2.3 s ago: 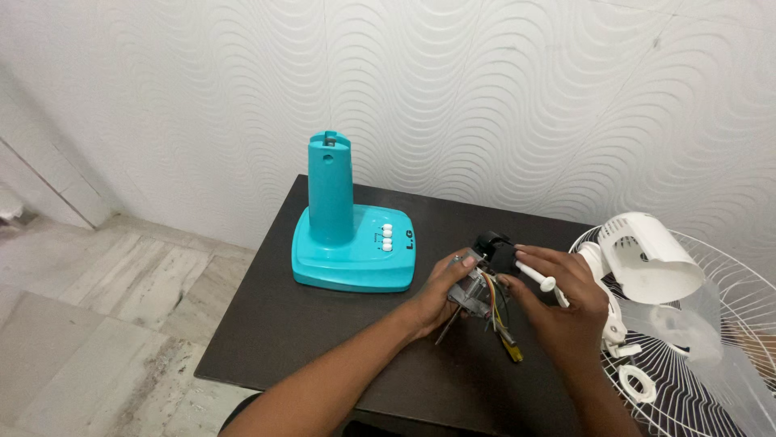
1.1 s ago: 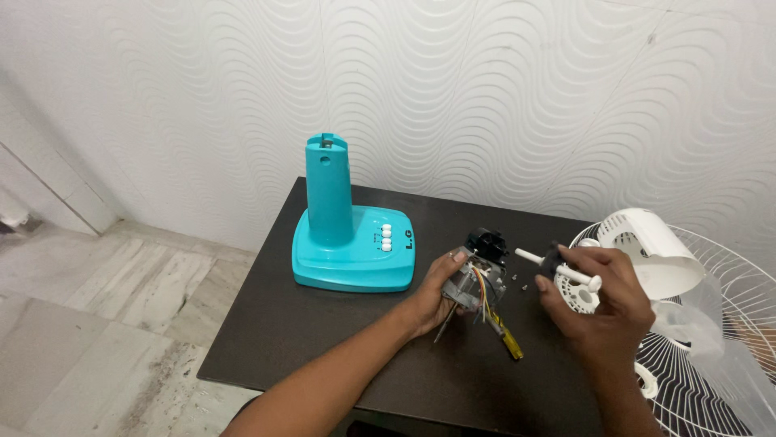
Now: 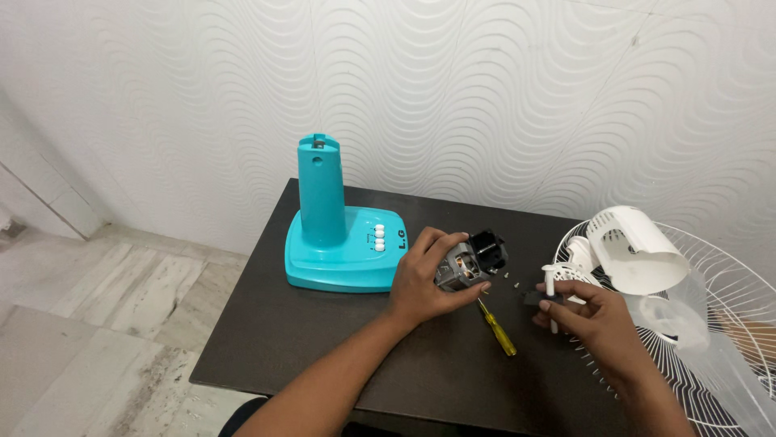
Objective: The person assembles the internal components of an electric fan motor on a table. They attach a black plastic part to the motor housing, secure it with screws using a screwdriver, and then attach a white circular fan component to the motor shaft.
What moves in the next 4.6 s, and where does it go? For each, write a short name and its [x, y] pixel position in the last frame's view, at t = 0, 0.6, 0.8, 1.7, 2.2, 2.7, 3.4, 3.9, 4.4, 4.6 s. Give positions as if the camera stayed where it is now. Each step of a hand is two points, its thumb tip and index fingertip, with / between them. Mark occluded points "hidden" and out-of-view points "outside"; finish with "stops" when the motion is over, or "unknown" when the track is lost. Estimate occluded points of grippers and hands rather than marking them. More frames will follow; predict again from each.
grey metal fan motor: [462, 266] [473, 273] [475, 274] [474, 277] stops
black gearbox cover with white pin: [547, 297] [571, 305] [571, 313] [550, 287] [552, 290] [571, 288] [574, 308] [561, 290] [562, 276] [550, 277]
left hand: [486, 287]/[466, 236] [487, 296]/[479, 250] [487, 297]/[481, 252] [488, 302]/[487, 257] stops
right hand: [545, 308]/[540, 288] [618, 274]/[578, 297] [632, 272]/[572, 305] [570, 272]/[557, 264] [566, 272]/[566, 267] [588, 262]/[571, 258] [610, 271]/[557, 262] [563, 300]/[564, 257] [561, 285]/[589, 259] [552, 289]/[580, 259]

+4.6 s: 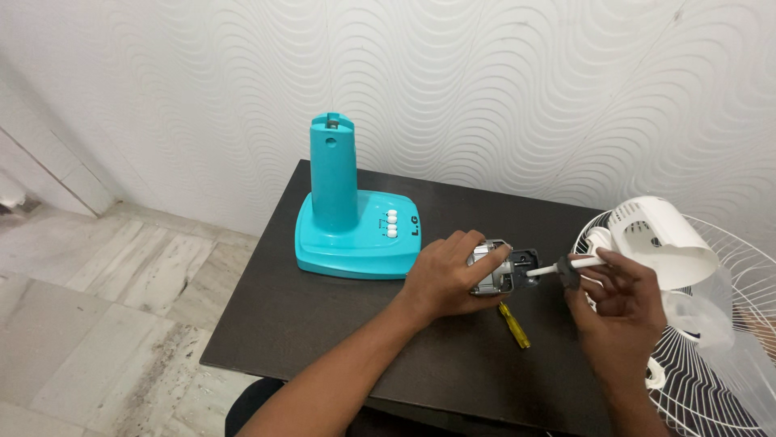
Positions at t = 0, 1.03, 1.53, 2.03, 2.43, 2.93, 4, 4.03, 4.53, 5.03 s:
grey metal fan motor: [492, 269] [490, 270] [492, 273] [493, 272] [491, 267] [486, 257] [464, 249] [465, 250] [466, 247] [475, 264]
black gearbox cover with white pin: [567, 269] [528, 282] [539, 279] [528, 275] [528, 269] [515, 243] [463, 207] [464, 208] [485, 225] [501, 249]
yellow-handled screwdriver: [514, 325] [514, 325] [514, 325] [514, 325] [514, 325] [514, 325] [514, 325] [510, 317] [568, 295] [575, 278]
left hand: [503, 294]/[506, 248] [498, 295]/[506, 252] [500, 298]/[509, 252] [501, 295]/[510, 253] [499, 292]/[506, 247] [507, 280]/[498, 218] [453, 228]/[459, 209] [455, 230]/[459, 208] [485, 262]/[476, 220] [497, 285]/[495, 236]
right hand: [570, 282]/[601, 252] [538, 314]/[553, 286] [525, 298]/[561, 259] [520, 296]/[542, 268] [521, 292]/[534, 243] [534, 290]/[560, 252] [513, 306]/[521, 298] [505, 311]/[518, 301] [555, 298]/[553, 285] [583, 291]/[577, 270]

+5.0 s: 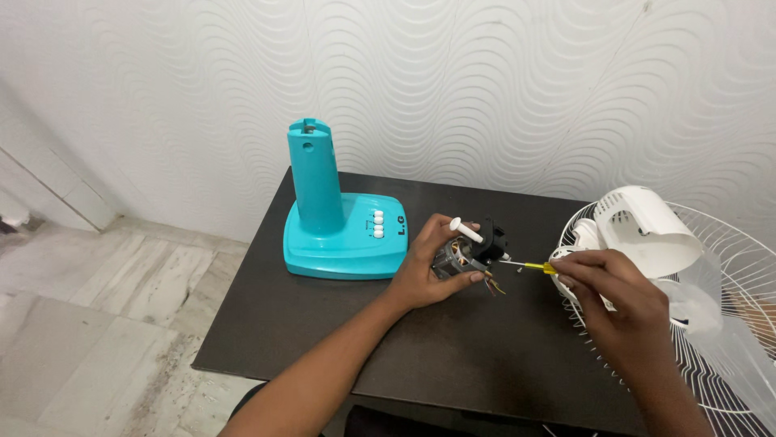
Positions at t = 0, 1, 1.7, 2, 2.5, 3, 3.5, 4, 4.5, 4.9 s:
black gearbox cover with white pin: [484, 243] [487, 252] [490, 257] [490, 258] [491, 239] [467, 229] [462, 223] [447, 230] stops
yellow-handled screwdriver: [544, 267] [536, 275] [540, 280] [538, 279] [551, 289] [534, 317] [527, 297] [520, 294] [528, 285] [529, 282]
left hand: [481, 279]/[477, 230] [484, 288]/[482, 240] [485, 293]/[485, 244] [485, 295]/[486, 245] [487, 277]/[478, 233] [484, 259]/[455, 240] [487, 255]/[447, 231] [467, 249]/[438, 239] [591, 407]/[574, 380] outside/[590, 427]
right hand: [564, 280]/[557, 260] [561, 291]/[540, 266] [550, 282]/[541, 268] [549, 274]/[540, 266] [564, 284]/[549, 277] [530, 317]/[525, 305] [521, 294]/[520, 288] [512, 289]/[517, 287] [524, 281]/[526, 283] [525, 280]/[530, 281]

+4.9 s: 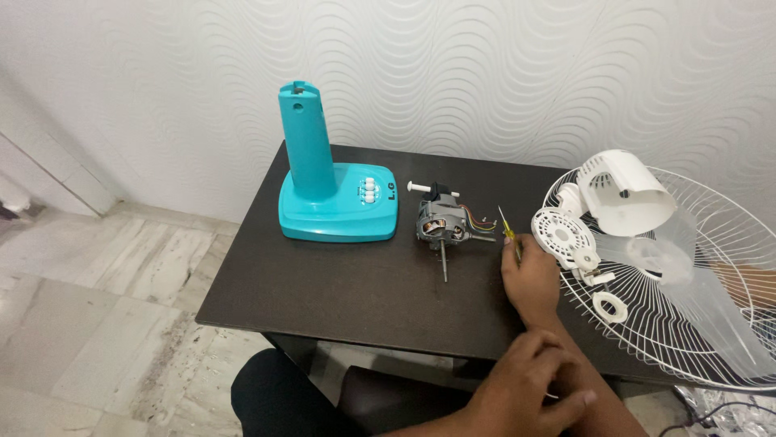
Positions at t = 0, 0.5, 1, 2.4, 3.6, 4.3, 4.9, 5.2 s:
left hand: [585, 403]/[565, 366] [547, 347]/[537, 311] [408, 212]/[424, 179] [403, 221]/[417, 183] [394, 208]/[407, 187] [428, 210]/[424, 201] [442, 225]/[432, 203] [442, 228]/[436, 202]
right hand: [510, 240]/[515, 242] [506, 239]/[511, 241] [504, 240]/[512, 241] [493, 248]/[503, 242] [497, 246]/[505, 241] [499, 251]/[504, 240] [499, 248]/[505, 237] [510, 247]/[513, 229]

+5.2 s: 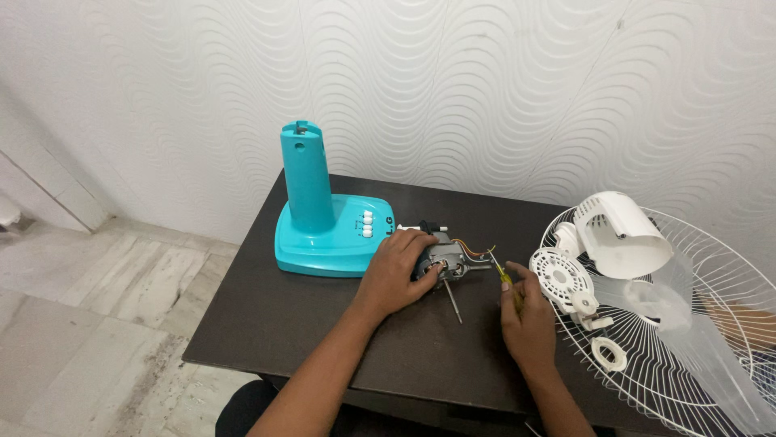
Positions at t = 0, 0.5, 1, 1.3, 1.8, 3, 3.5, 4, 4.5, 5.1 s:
grey metal fan motor: [441, 260] [441, 258] [442, 257] [441, 256] [441, 256] [443, 260] [446, 266] [447, 280] [444, 275] [453, 275]
black gearbox cover with white pin: [424, 228] [434, 226] [433, 226] [440, 224] [433, 225] [435, 226] [445, 230] [455, 243] stops
yellow-handled screwdriver: [507, 282] [519, 268] [499, 272] [495, 274] [534, 273] [610, 295] [573, 291] [525, 294] [520, 299] [524, 301]
small white plastic disc: [584, 303] [584, 303] [584, 303] [584, 303] [584, 303] [587, 297] [543, 289] [500, 294] [500, 291] [506, 289]
left hand: [440, 268]/[435, 241] [432, 261]/[429, 234] [409, 268]/[419, 235] [423, 289]/[424, 233] [437, 286]/[427, 231] [436, 288]/[430, 239] [435, 292]/[435, 247] [429, 304]/[441, 257] [428, 299]/[438, 247] [487, 282]/[445, 220]
right hand: [507, 286]/[511, 268] [512, 287]/[499, 276] [480, 296]/[484, 273] [480, 295]/[484, 279] [515, 289]/[514, 265] [589, 305]/[592, 292] [545, 300]/[550, 286] [502, 307]/[507, 292] [502, 302]/[504, 290] [510, 302]/[513, 288]

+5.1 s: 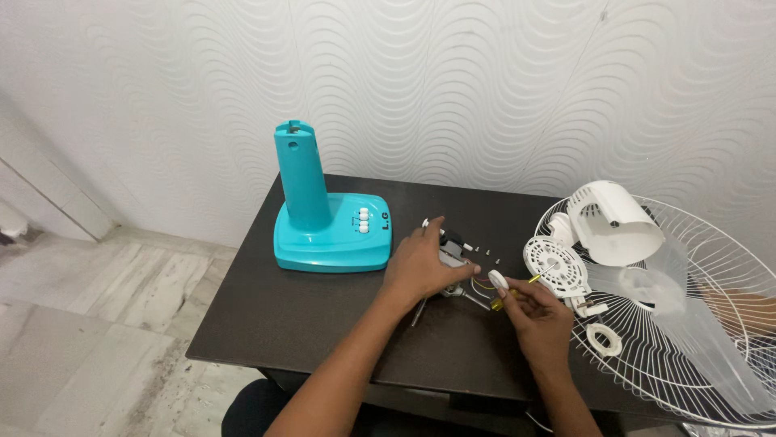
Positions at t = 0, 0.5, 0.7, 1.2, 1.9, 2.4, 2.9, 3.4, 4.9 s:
grey metal fan motor: [446, 268] [442, 265] [435, 260] [432, 247] [436, 256] [441, 264] [442, 264] [442, 265] [439, 286]
black gearbox cover with white pin: [446, 237] [445, 235] [441, 234] [440, 220] [449, 227] hidden hidden hidden hidden
yellow-handled screwdriver: [517, 291] [520, 287] [521, 285] [497, 289] [517, 282] [496, 242] [491, 237] [489, 233] [480, 256]
small white plastic disc: [498, 280] [497, 279] [496, 281] [475, 302] [492, 280] [472, 239] [470, 236] [469, 240] [478, 281]
left hand: [479, 274]/[437, 216] [461, 276]/[440, 224] [450, 271]/[434, 223] [416, 232]/[435, 226] [427, 240]/[450, 224] [432, 250]/[454, 226] [433, 255]/[455, 228] [435, 254]/[458, 227] [443, 268]/[463, 265]
right hand: [503, 293]/[506, 280] [501, 293]/[506, 279] [500, 293]/[504, 280] [480, 301]/[479, 290] [503, 290]/[501, 279] [476, 257]/[479, 247] [476, 257]/[477, 243] [471, 257]/[470, 235] [452, 316]/[462, 261]

